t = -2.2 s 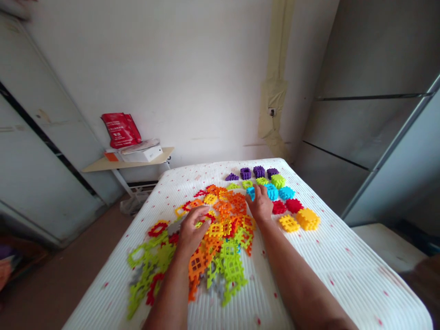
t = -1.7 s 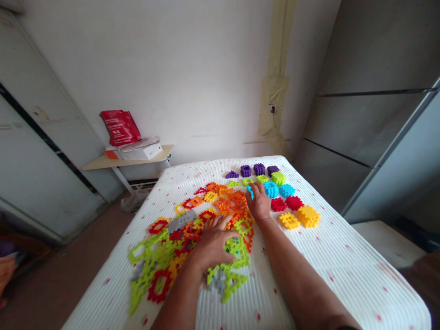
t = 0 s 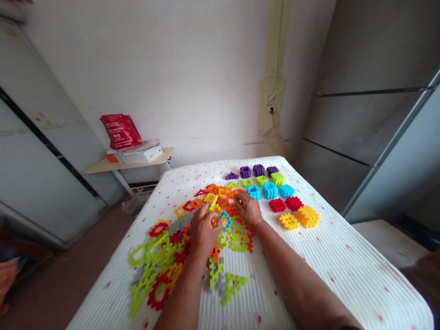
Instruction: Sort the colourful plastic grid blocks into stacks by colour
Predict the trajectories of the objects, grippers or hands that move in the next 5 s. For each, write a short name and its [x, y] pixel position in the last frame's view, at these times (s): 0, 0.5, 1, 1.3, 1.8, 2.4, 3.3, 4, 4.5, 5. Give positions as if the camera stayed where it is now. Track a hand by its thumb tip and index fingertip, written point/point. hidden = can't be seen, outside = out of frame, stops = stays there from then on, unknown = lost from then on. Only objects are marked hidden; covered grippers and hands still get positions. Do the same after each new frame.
blue square frame block: [226, 220] [222, 218] [220, 208] [219, 210] [213, 215] [211, 210] [252, 187] stops
pile of mixed-colour grid blocks: [198, 238] [197, 240] [197, 240] [197, 240] [197, 240] [197, 240] [197, 240] [197, 240] [197, 240] [191, 248]
left hand: [216, 220]/[218, 217] [215, 218]/[216, 216] [212, 213]/[212, 212] [211, 211]/[213, 218] [208, 213]/[206, 208] [205, 212]/[200, 213] [205, 211]/[202, 210] [205, 212]/[203, 211] [191, 211]/[192, 208] [144, 256]/[138, 244]
right hand: [237, 200]/[233, 200] [226, 219]/[224, 218] [227, 209]/[225, 209] [224, 211]/[223, 213] [224, 210]/[220, 205] [213, 219]/[213, 206] [250, 192]/[255, 189] [250, 192]/[255, 190] [246, 191]/[246, 187] [206, 265]/[196, 246]

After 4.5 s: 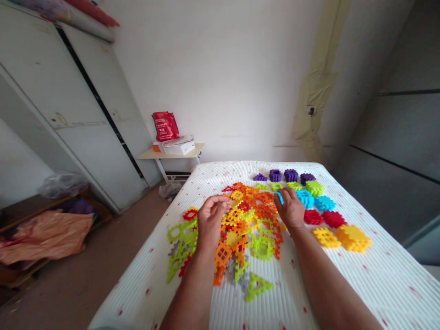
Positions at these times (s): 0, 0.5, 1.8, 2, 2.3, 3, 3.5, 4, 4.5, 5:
left hand: [225, 203]/[225, 201] [179, 234]/[175, 222] [194, 217]/[196, 212] [195, 211]/[199, 208] [195, 208]/[198, 205] [216, 310]/[213, 260] [217, 277]/[213, 240] [196, 247]/[189, 223] [185, 213]/[179, 204] [184, 202]/[179, 199]
right hand: [277, 194]/[277, 190] [235, 256]/[226, 236] [245, 205]/[243, 198] [255, 261]/[250, 233] [259, 266]/[256, 232] [261, 221]/[268, 207] [246, 217]/[251, 203] [245, 197]/[250, 187] [229, 197]/[237, 187] [257, 183]/[254, 181]

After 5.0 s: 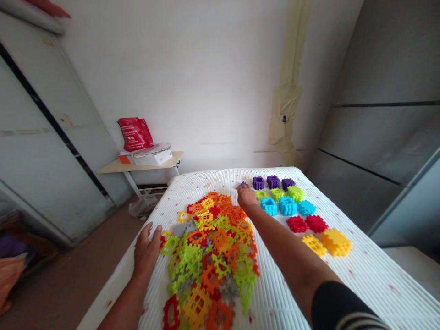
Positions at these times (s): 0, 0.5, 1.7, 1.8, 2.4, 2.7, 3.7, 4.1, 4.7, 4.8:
left hand: [158, 226]/[152, 222] [159, 227]/[155, 224] [159, 228]/[155, 224] [159, 228]/[155, 224] [159, 228]/[155, 224] [160, 229]/[155, 224] [155, 248]/[158, 241] [182, 245]/[180, 247] [172, 238]/[174, 231] [167, 235]/[171, 227]
right hand: [242, 193]/[239, 191] [249, 200]/[247, 193] [246, 200]/[242, 194] [245, 199]/[242, 194] [244, 198]/[242, 193] [245, 197]/[242, 194] [243, 223]/[242, 224] [241, 226]/[239, 228] stops

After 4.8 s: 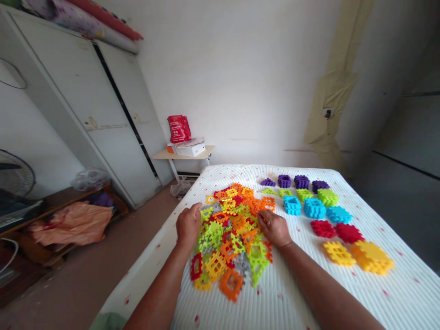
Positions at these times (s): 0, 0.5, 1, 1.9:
lime green grid block: [206, 214] [233, 217] [242, 223] [268, 187]
left hand: [197, 210]/[201, 205] [224, 211]/[227, 208] [233, 222]/[239, 220] [187, 209]/[186, 206]
right hand: [260, 216]/[258, 218] [253, 210]/[250, 215] [248, 231]/[248, 224] [275, 188]/[270, 186]

